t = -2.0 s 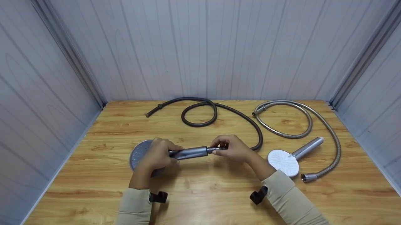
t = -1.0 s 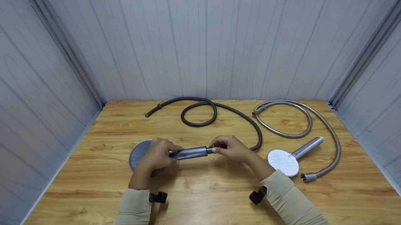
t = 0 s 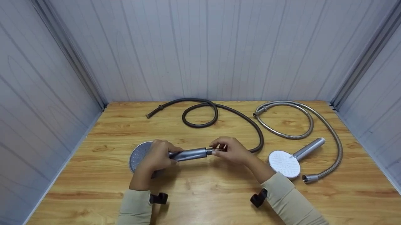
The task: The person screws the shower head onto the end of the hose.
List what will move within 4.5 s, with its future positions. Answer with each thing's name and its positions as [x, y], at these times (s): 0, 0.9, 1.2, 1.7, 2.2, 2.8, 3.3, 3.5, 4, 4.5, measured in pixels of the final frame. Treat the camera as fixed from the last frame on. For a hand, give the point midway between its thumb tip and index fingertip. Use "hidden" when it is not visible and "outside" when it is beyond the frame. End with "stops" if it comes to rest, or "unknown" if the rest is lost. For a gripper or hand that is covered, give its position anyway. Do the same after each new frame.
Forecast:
dark gray shower head: [169, 156] [169, 155] [170, 155] [170, 155] [169, 155] [167, 153] [164, 150] [164, 150] [162, 147] [160, 146]
left hand: [179, 155] [179, 154] [180, 154] [180, 155] [178, 153] [177, 151] [174, 149] [174, 149] [172, 147] [168, 146]
right hand: [209, 149] [211, 149] [211, 148] [211, 148] [209, 149] [207, 148] [207, 144] [207, 144] [205, 145] [201, 146]

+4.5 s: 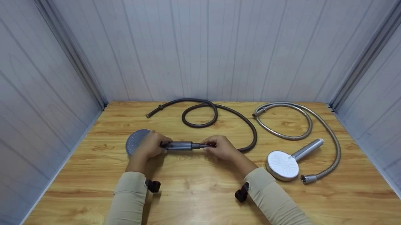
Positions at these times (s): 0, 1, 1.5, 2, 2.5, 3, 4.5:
left hand: [168, 145] [163, 143] [161, 140] [159, 138] [157, 139] [159, 140] [171, 150]
right hand: [200, 145] [197, 144] [200, 142] [202, 142] [204, 144] [205, 145] [217, 150]

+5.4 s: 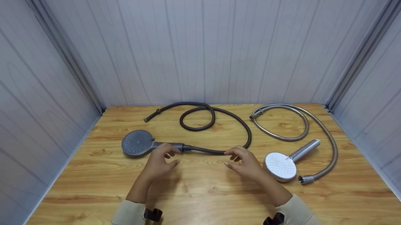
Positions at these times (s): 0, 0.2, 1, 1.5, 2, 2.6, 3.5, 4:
left hand: [178, 157] [182, 158] [193, 161] [204, 163] [215, 164] [223, 163] [236, 164] [239, 166]
right hand: [223, 158] [224, 158] [235, 162] [242, 165] [248, 166] [261, 167] [283, 169] [293, 169]

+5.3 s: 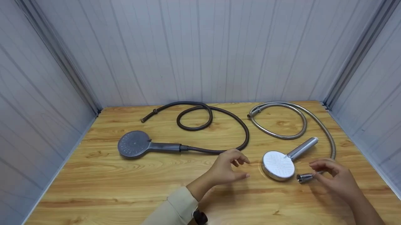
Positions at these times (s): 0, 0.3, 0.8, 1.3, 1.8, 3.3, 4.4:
chrome shower head with white face: [289, 157] [289, 157] [289, 157] [289, 157] [289, 157] [290, 157] [279, 159]
left hand: [247, 168] [251, 168] [260, 168] [267, 167] [276, 166] [289, 166] [275, 168]

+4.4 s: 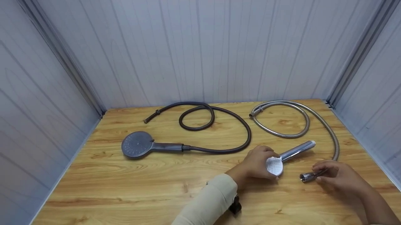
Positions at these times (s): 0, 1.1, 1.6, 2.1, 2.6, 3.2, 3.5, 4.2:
chrome shower head with white face: [281, 158] [279, 158] [279, 159] [274, 160] [270, 161] [268, 163] stops
left hand: [277, 166] [283, 160] [284, 162] [279, 160] [278, 159] [273, 161] stops

